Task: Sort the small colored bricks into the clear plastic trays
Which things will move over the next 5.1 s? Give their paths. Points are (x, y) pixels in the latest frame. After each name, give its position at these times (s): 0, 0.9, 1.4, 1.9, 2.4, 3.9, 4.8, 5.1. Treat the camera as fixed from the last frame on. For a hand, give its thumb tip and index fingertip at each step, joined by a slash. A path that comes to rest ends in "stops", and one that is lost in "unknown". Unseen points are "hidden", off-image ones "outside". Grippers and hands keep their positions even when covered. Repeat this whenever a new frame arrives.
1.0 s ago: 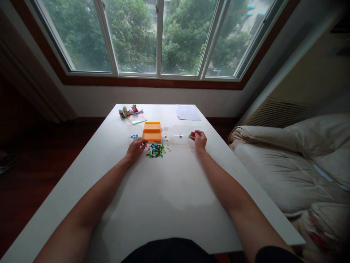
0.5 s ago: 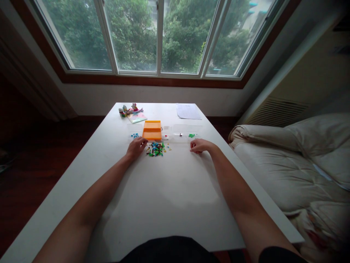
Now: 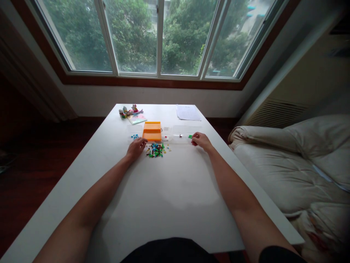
left hand: (145, 144)/(148, 143) (136, 138)/(136, 134) (138, 139)/(136, 132) (144, 143)/(147, 138) (145, 143)/(148, 140) (148, 147)/(151, 148) (148, 150)/(149, 150) (148, 147)/(150, 148)
right hand: (192, 140)/(193, 139) (181, 136)/(182, 138) (172, 146)/(171, 147) (167, 149)/(162, 143) (165, 145)/(163, 144) (174, 142)/(172, 142) (168, 149)/(167, 150) (168, 147)/(167, 148)

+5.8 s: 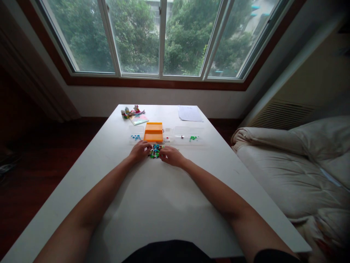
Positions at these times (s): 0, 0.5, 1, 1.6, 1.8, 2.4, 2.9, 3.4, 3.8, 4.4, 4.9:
small blue brick: hidden hidden hidden hidden hidden hidden hidden hidden hidden (150, 145) (135, 137)
left hand: (150, 149)/(152, 150) (156, 157)/(156, 158) (158, 157)/(158, 158) (158, 159)/(158, 159) (159, 159)/(159, 160) (158, 157)/(158, 159) (153, 158)/(155, 159) (154, 157)/(155, 158) (154, 156)/(156, 157) (150, 147)/(151, 148) (135, 138)/(136, 137)
right hand: (162, 157)/(160, 158) (168, 147)/(167, 148) (168, 148)/(167, 148) (168, 148)/(166, 149) (168, 148)/(166, 149) (166, 150)/(165, 151) (163, 157)/(161, 157) (165, 157)/(162, 157) (166, 157)/(162, 157) (164, 155)/(163, 156) (164, 155)/(162, 156)

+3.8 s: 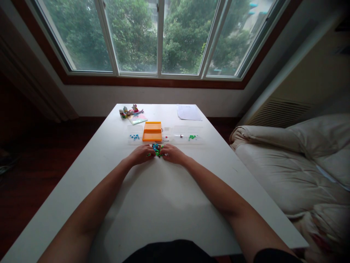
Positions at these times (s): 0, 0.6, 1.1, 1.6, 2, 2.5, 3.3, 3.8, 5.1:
small blue brick: hidden (149, 145) (134, 137) (131, 136) (133, 137) hidden hidden hidden hidden
small green brick: hidden hidden hidden hidden (162, 150) (190, 133) (192, 134) hidden hidden
left hand: (153, 156)/(155, 157) (149, 146)/(150, 148) (134, 138)/(134, 137) (131, 137)/(132, 135) (132, 139)/(134, 137) (143, 143)/(145, 143) (143, 144)/(145, 144) (145, 146)/(148, 146) (152, 150)/(155, 150)
right hand: (165, 156)/(161, 156) (163, 155)/(162, 156) (163, 154)/(161, 156) (162, 154)/(161, 156) (163, 152)/(162, 154) (191, 134)/(191, 133) (193, 134)/(192, 133) (164, 148)/(162, 147) (159, 158)/(156, 157)

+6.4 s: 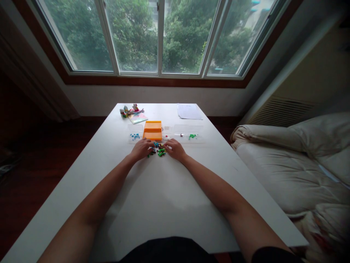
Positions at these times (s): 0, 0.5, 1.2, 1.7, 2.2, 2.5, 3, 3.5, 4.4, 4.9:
small blue brick: hidden hidden hidden hidden hidden (151, 144) (134, 134) (131, 132) (134, 134) hidden
small dark brown brick: hidden hidden hidden hidden hidden hidden hidden hidden (156, 152) (171, 137)
left hand: (153, 149)/(154, 148) (152, 150)/(153, 150) (152, 150)/(152, 150) (153, 150)/(154, 150) (152, 149)/(153, 149) (151, 145)/(151, 146) (134, 134)/(134, 134) (131, 131)/(131, 131) (134, 135)/(135, 134) (152, 151)/(153, 151)
right hand: (164, 147)/(163, 148) (164, 147)/(163, 148) (164, 147)/(163, 148) (164, 147)/(163, 148) (164, 147)/(163, 148) (164, 147)/(163, 148) (164, 147)/(164, 149) (157, 155)/(155, 154) (157, 155)/(156, 154) (174, 138)/(171, 138)

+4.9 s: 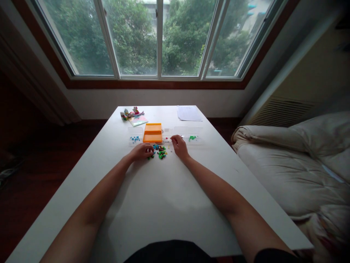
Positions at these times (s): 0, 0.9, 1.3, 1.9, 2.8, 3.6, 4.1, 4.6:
small dark brown brick: (171, 139) (180, 135) hidden hidden (179, 137) stops
left hand: (153, 154)/(153, 153) (153, 153)/(153, 153) (144, 142)/(144, 142) (135, 137)/(134, 136) (153, 148)/(156, 146) (160, 159)/(164, 147) (158, 156)/(162, 146) (156, 151)/(159, 145)
right hand: (174, 140)/(171, 140) (182, 136)/(180, 135) (175, 142)/(172, 142) (177, 144)/(176, 144) (168, 148)/(164, 147) (167, 150)/(164, 149) stops

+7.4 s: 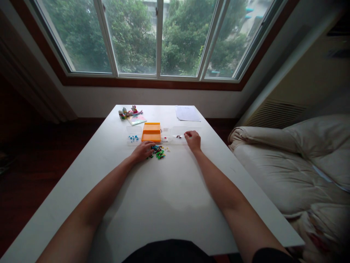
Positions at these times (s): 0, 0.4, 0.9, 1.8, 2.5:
small green brick: (185, 134) (193, 133) (190, 133) hidden hidden
left hand: (153, 151)/(157, 146) (154, 151)/(157, 146) (153, 149)/(156, 145) (147, 145)/(148, 144) (147, 150)/(146, 152)
right hand: (186, 135)/(185, 134) (195, 135)/(193, 133) (193, 134)/(190, 132) (166, 154)/(165, 155) (169, 153)/(166, 152)

